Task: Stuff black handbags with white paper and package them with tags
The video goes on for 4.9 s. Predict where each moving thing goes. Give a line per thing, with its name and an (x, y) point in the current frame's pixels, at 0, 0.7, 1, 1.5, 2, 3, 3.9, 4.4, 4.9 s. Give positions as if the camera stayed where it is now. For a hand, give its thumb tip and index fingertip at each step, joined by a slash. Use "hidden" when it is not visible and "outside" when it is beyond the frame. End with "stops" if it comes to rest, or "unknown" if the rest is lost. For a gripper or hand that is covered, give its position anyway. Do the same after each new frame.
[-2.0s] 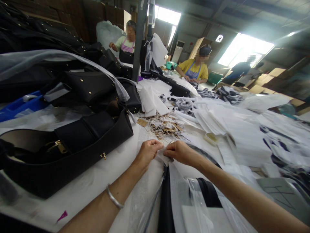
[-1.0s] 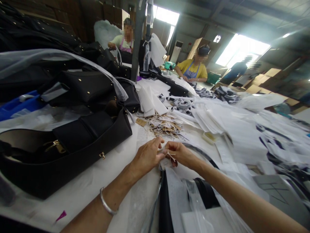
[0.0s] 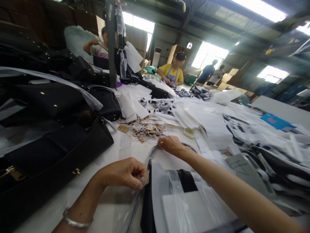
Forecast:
black handbag wrapped in white paper: (184, 197) (183, 181) (180, 171) (182, 182) (184, 194) stops
coiled strap in plastic wrap: hidden hidden hidden (165, 105) (166, 158) (164, 160) stops
small hang tag with white string: (145, 179) (147, 163) hidden hidden hidden hidden hidden hidden hidden
left hand: (139, 190)/(140, 187) (152, 159)/(148, 165) (153, 148)/(154, 147) (150, 151)/(153, 147) (152, 150)/(153, 147) (161, 156)/(159, 152) stops
right hand: (159, 145)/(158, 145) (177, 151)/(174, 150) (170, 115)/(167, 112) (166, 108)/(163, 106) (168, 163)/(165, 156) (163, 155)/(160, 149) (171, 136)/(168, 137) (170, 141)/(168, 137) (170, 136)/(168, 137)

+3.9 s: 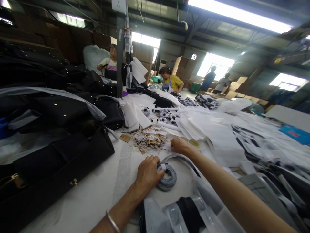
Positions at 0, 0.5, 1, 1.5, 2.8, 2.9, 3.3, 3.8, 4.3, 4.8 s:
small hang tag with white string: hidden hidden hidden (172, 137) (170, 178) (171, 179) (171, 172) (160, 167) (163, 159) (161, 163)
left hand: (161, 170)/(160, 166) (160, 170)/(160, 167) (161, 169)/(160, 166) (161, 170)/(160, 166) (162, 166)/(164, 163) (164, 166)/(164, 162) (158, 154)/(159, 164) (158, 160)/(154, 166) (162, 162)/(161, 168) (165, 169)/(161, 162)
right hand: (174, 149)/(172, 149) (173, 154)/(172, 150) (174, 148)/(172, 149) (175, 142)/(174, 143) (166, 168)/(160, 167) (167, 168)/(162, 164) (167, 168)/(160, 160) (166, 169)/(157, 167) (166, 168)/(166, 162) (164, 166)/(164, 165)

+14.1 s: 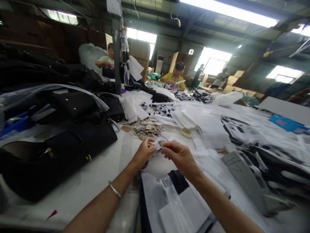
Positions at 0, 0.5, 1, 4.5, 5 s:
left hand: (157, 148)/(154, 142) (157, 148)/(155, 141) (157, 147)/(155, 141) (34, 161)/outside (0, 144)/(20, 151)
right hand: (162, 149)/(161, 146) (159, 148)/(162, 141) (163, 149)/(169, 136) unknown

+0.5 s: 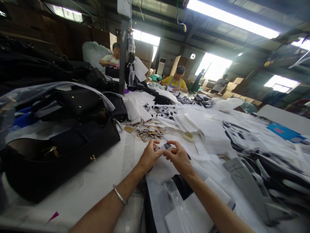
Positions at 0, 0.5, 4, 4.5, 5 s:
black handbag with gold clasp: (63, 157) (63, 157) (63, 157) (67, 165) (158, 226)
left hand: (162, 151)/(159, 143) (162, 150)/(159, 143) (46, 159)/(8, 148) (11, 140)/(29, 147) (86, 140)/(91, 151)
right hand: (164, 151)/(167, 144) (167, 152)/(173, 139) unknown

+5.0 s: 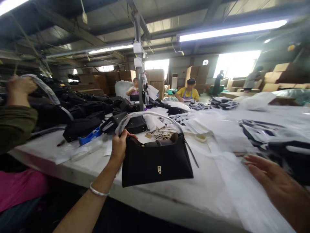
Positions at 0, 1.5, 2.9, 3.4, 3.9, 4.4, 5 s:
black handbag with gold clasp: (156, 161) (182, 179) (182, 174) stops
white paper sheet: hidden hidden hidden (211, 126) (205, 122) (182, 163) (181, 165)
left hand: (128, 129)/(130, 136) (187, 202)/(191, 183) unknown
right hand: (251, 168)/(247, 161) (182, 165)/(183, 157) (213, 134)/(221, 131) (210, 136)/(218, 135) (213, 128)/(211, 129) (188, 179)/(182, 175) (183, 180)/(174, 174)

